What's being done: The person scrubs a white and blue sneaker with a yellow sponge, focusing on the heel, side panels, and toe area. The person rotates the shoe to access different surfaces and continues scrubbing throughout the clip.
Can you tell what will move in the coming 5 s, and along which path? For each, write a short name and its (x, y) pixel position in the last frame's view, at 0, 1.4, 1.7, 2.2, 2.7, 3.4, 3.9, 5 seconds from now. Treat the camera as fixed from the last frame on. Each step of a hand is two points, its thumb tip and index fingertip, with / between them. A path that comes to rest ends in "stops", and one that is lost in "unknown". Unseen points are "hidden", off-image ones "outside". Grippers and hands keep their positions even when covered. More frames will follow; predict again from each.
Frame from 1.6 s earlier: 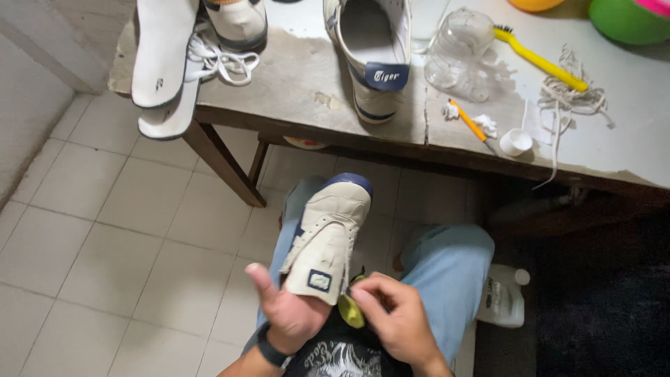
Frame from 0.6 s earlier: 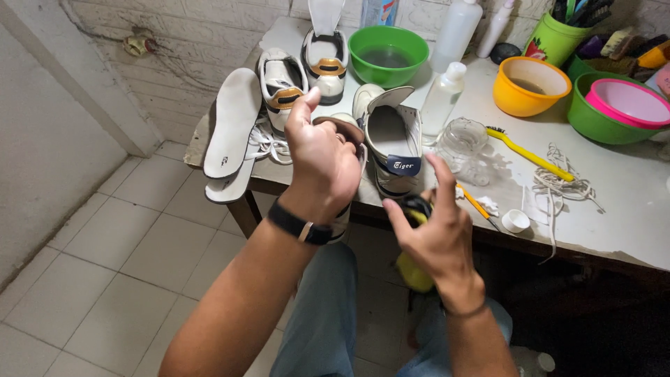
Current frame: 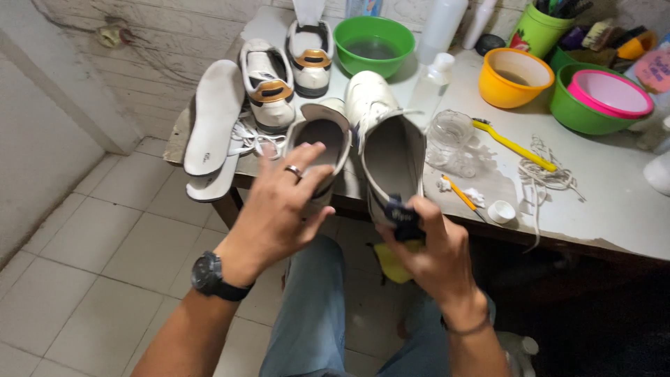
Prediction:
white and blue sneaker: (385, 152) (342, 301) (344, 298) (345, 306) (344, 302) stops
yellow and black sponge cloth: (396, 257) (449, 322) (468, 296) (489, 299) (505, 258) (512, 252) (510, 257) (453, 295)
left hand: (329, 212)/(332, 170) (332, 329)/(348, 301) (311, 307)/(334, 289) (313, 298)/(335, 292) (311, 291)/(336, 289) (311, 290)/(348, 285) (313, 286)/(341, 286) (325, 297)/(357, 278)
right hand: (382, 231)/(409, 205) (486, 305)/(513, 303) (514, 281)/(522, 279) (542, 247)/(540, 240) (535, 217)/(525, 211) (538, 218)/(521, 210) (535, 215)/(526, 205) (471, 275)/(464, 270)

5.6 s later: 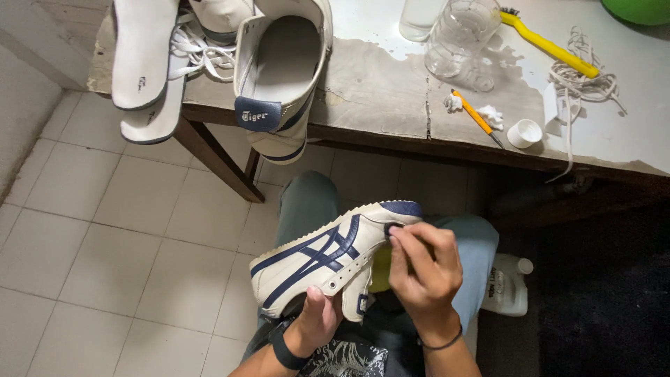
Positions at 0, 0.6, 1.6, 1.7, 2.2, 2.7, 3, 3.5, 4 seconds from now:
white and blue sneaker: (330, 257) (320, 261) (318, 267) (316, 266) (316, 267) (321, 266) (319, 266) (318, 262) (320, 254)
yellow and black sponge cloth: (383, 264) (380, 265) (383, 263) (388, 259) (380, 266) (378, 270) (381, 268) (378, 273) (362, 275)
left hand: (311, 287)/(348, 234) (336, 312)/(367, 274) (370, 342)/(366, 251) (369, 340)/(358, 254) (389, 345)/(366, 250) (398, 348)/(367, 246) (399, 347)/(367, 244) (386, 341)/(370, 237) (379, 330)/(383, 239)
right hand: (396, 236)/(394, 230) (394, 238)/(391, 231) (395, 235)/(396, 230) (409, 228)/(408, 223) (390, 242)/(389, 233) (382, 245)/(380, 237) (390, 242)/(386, 237) (388, 248)/(385, 241) (365, 266)/(360, 257)

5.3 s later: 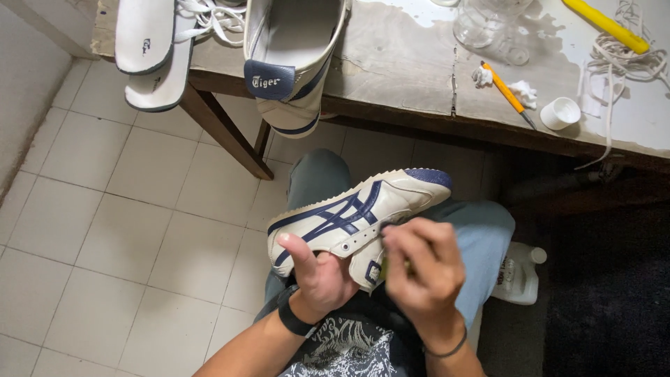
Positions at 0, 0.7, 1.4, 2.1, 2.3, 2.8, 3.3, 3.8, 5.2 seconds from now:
white and blue sneaker: (354, 222) (350, 221) (352, 222) (367, 222) (366, 219) (369, 223) (367, 230) (360, 234) (336, 247)
yellow and black sponge cloth: (387, 266) hidden hidden (395, 260) (389, 252) (399, 254) (410, 248) (409, 247) (402, 254)
left hand: (280, 238)/(375, 194) (290, 239)/(388, 222) (314, 248)/(371, 255) (269, 230)/(375, 191) (276, 226)/(380, 196) (265, 228)/(377, 192) (276, 239)/(381, 206) (276, 244)/(371, 202) (322, 260)/(351, 259)
right hand: (389, 234)/(389, 228) (365, 250)/(365, 244) (369, 249)/(371, 242) (405, 229)/(407, 223) (373, 251)/(370, 244) (415, 225)/(414, 220) (409, 229)/(410, 223) (432, 221)/(428, 215) (419, 227)/(419, 221)

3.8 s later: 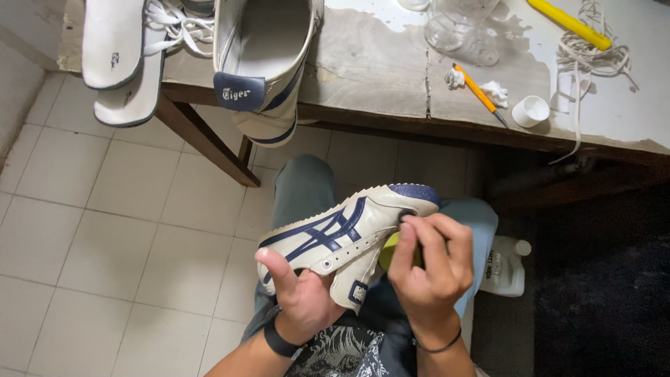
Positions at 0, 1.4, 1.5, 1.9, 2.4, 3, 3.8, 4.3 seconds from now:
white and blue sneaker: (343, 239) (325, 252) (324, 251) (318, 254) (327, 243) (341, 243) stops
yellow and black sponge cloth: (392, 249) (385, 257) (384, 255) (375, 258) (388, 250) (388, 234) (379, 223) (378, 223)
left hand: (259, 253)/(353, 206) (312, 265)/(340, 263) (328, 291)/(332, 293) (337, 300)/(317, 315) (278, 261)/(356, 218) (290, 226)/(361, 212) (296, 225)/(351, 209) (293, 226)/(349, 208)
right hand: (413, 223)/(409, 217) (400, 229)/(400, 223) (401, 229)/(401, 222) (384, 238)/(382, 231) (408, 226)/(406, 221) (388, 224)/(387, 220) (382, 223)/(381, 222) (383, 225)/(381, 222)

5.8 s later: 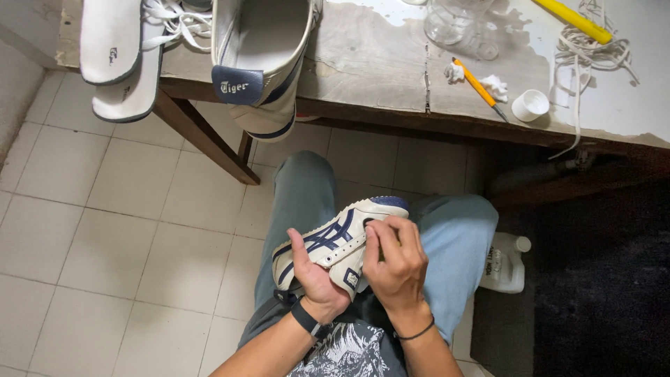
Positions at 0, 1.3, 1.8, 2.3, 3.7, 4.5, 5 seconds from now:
yellow and black sponge cloth: (370, 225) (370, 226) (369, 224) (372, 224) (377, 227) (376, 255) (379, 241)
left hand: (290, 232)/(347, 210) (298, 235)/(352, 214) (299, 235)/(354, 214) (304, 237)/(358, 216) (350, 265)/(359, 244) (329, 248)/(347, 232) (336, 261)/(336, 240)
right hand: (376, 225)/(374, 223) (376, 226)/(373, 225) (375, 225)/(373, 226) (375, 226)/(373, 227) (383, 226)/(380, 223) (385, 237)/(381, 235) (381, 232)/(379, 232)

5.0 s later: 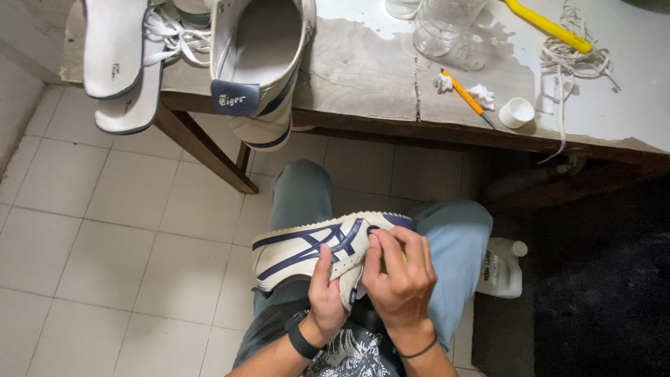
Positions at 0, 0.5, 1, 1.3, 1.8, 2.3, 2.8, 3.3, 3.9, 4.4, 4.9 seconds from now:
white and blue sneaker: (327, 252) (328, 249) (328, 253) (324, 251) (327, 251) (329, 246) (346, 224) (341, 236) (351, 246) (350, 249) (356, 243)
yellow and black sponge cloth: (377, 243) (398, 260) (366, 251) (367, 243) (365, 238) (353, 242) (384, 313) (372, 320) (380, 312) (353, 222) (356, 219)
left hand: (335, 265)/(336, 244) (309, 258)/(344, 232) (361, 324)/(385, 256) (373, 334)/(377, 236) (389, 343)/(376, 233) (391, 342)/(379, 233) (327, 266)/(361, 256) (302, 234)/(353, 238) (317, 254)/(365, 251) (318, 266)/(369, 260) (337, 286)/(370, 250)
right hand: (379, 234)/(376, 234) (425, 258)/(425, 251) (374, 251)/(371, 245) (371, 246)/(368, 241) (366, 242)/(365, 238) (361, 248)/(359, 243) (382, 239)/(378, 234) (363, 237)/(361, 231) (364, 232)/(362, 226) (356, 226)/(352, 222) (360, 226)/(357, 223)

